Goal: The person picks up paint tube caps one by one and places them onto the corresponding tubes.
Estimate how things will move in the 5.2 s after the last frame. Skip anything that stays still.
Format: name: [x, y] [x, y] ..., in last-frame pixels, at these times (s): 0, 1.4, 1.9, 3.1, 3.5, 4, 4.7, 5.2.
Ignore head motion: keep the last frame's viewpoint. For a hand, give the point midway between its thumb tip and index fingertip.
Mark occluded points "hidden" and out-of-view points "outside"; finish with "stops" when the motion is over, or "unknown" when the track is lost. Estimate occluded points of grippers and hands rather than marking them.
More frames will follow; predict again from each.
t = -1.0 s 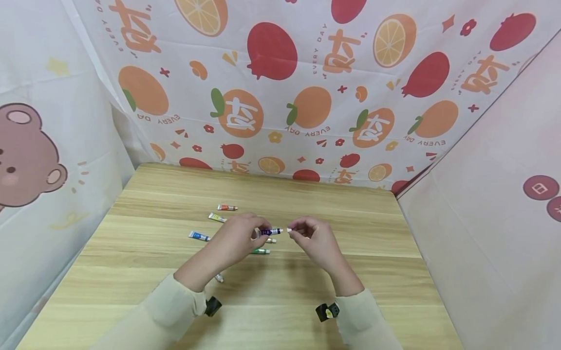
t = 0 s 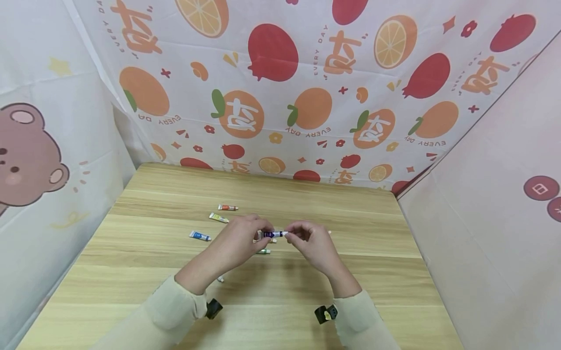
purple paint tube: [272, 234] [272, 234] [273, 235] [272, 235] [271, 235] [271, 236] [270, 235] [261, 240]
small white cap: [285, 233] [286, 233] [285, 234] [284, 234] [285, 234] [284, 235] [283, 236] [275, 241]
left hand: [257, 239] [257, 239] [258, 239] [258, 240] [256, 239] [257, 240] [253, 240] [245, 244]
right hand: [270, 236] [270, 236] [270, 237] [269, 237] [268, 236] [268, 238] [267, 237] [283, 224]

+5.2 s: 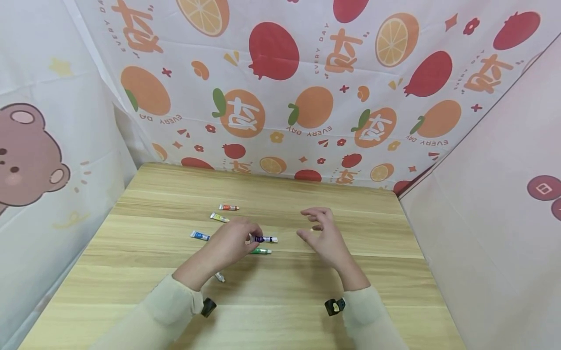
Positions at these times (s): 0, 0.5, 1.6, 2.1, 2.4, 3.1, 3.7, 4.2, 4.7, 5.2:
purple paint tube: [262, 239] [256, 250] [254, 260] stops
white paint tube: [218, 277] [218, 277] [218, 277] [218, 277] [218, 277] [216, 270] [216, 269] [215, 269] [214, 265] [217, 261]
small white cap: [275, 240] [269, 251] [266, 260] stops
left hand: [245, 244] [237, 255] [235, 264] [232, 260] [218, 262] [200, 273] [199, 274] [198, 274] [197, 270] [201, 267]
right hand: [284, 223] [304, 219] [316, 228] [316, 230] [316, 231] [315, 232] [315, 235] [314, 236] [315, 235] [318, 230]

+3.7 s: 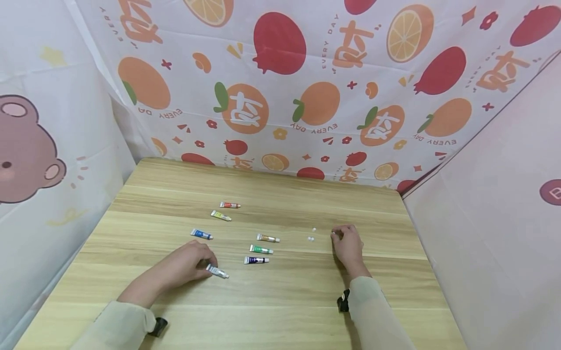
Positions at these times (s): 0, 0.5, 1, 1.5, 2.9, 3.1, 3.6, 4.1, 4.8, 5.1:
white paint tube: [216, 271] [216, 271] [215, 266] [219, 263] [242, 254] [244, 253] [254, 252] [260, 253] stops
small white cap: [333, 232] [333, 232] [334, 232] [334, 228] [316, 222] [311, 223] [300, 230] [290, 241] [283, 251] [281, 252]
left hand: [199, 274] [198, 275] [197, 270] [201, 267] [224, 257] [227, 256] [234, 255] [241, 255] [246, 254] [246, 254]
right hand: [317, 234] [317, 236] [318, 235] [320, 230] [300, 223] [295, 225] [284, 232] [274, 243] [266, 252] [265, 253]

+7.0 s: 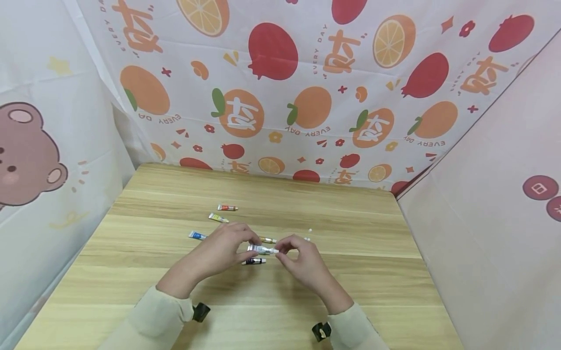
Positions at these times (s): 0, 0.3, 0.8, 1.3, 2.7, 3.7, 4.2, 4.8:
white paint tube: [260, 249] [260, 249] [260, 249] [260, 248] [258, 250] [248, 274] stops
small white cap: [276, 251] [275, 250] [276, 251] [276, 248] [272, 250] [260, 275] stops
left hand: [243, 253] [244, 253] [242, 253] [243, 252] [238, 254] [229, 277] [230, 277] [200, 245]
right hand: [260, 253] [260, 251] [261, 248] [258, 251] [266, 245] [297, 237] stops

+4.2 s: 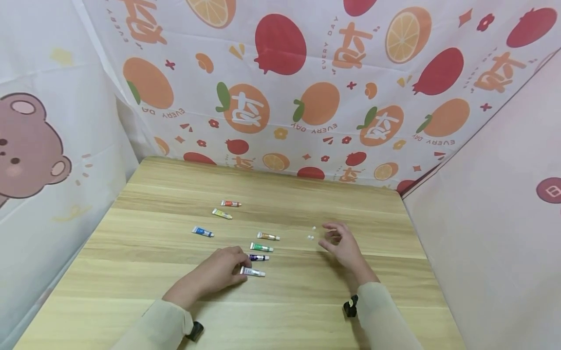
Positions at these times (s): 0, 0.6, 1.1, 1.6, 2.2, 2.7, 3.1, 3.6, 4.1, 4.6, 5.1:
blue paint tube: [202, 231] [202, 231] [202, 231] [204, 231] [202, 231] [206, 231] [212, 230] [232, 227] [258, 238] [272, 244] [274, 245]
small white cap: [312, 237] [312, 237] [312, 237] [312, 236] [313, 236] [317, 235] [320, 232] [311, 229] [293, 243] [287, 245] [288, 244]
left hand: [233, 275] [203, 243] [186, 234] [187, 235] [186, 235] [189, 235] [194, 233] [213, 231] [238, 240] [251, 246] [253, 246]
right hand: [307, 235] [304, 236] [300, 238] [296, 239] [298, 240] [303, 238] [305, 234] [294, 231] [276, 245] stops

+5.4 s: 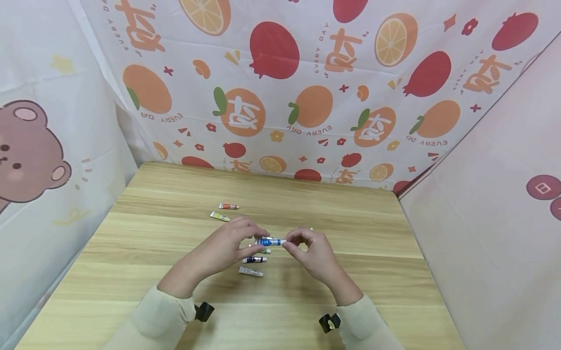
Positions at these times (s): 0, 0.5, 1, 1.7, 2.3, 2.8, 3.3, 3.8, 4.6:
blue paint tube: [268, 242] [269, 243] [269, 241] [267, 242] [266, 241] [266, 243] [266, 241] [268, 242] [257, 254]
small white cap: [283, 242] [283, 244] [283, 241] [281, 242] [281, 240] [280, 244] [281, 241] [282, 242] [270, 255]
left hand: [250, 246] [251, 248] [251, 246] [250, 246] [248, 246] [250, 248] [249, 245] [251, 248] [240, 259]
right hand: [268, 244] [267, 246] [272, 237] [266, 245] [265, 244] [264, 247] [265, 245] [266, 245] [278, 238]

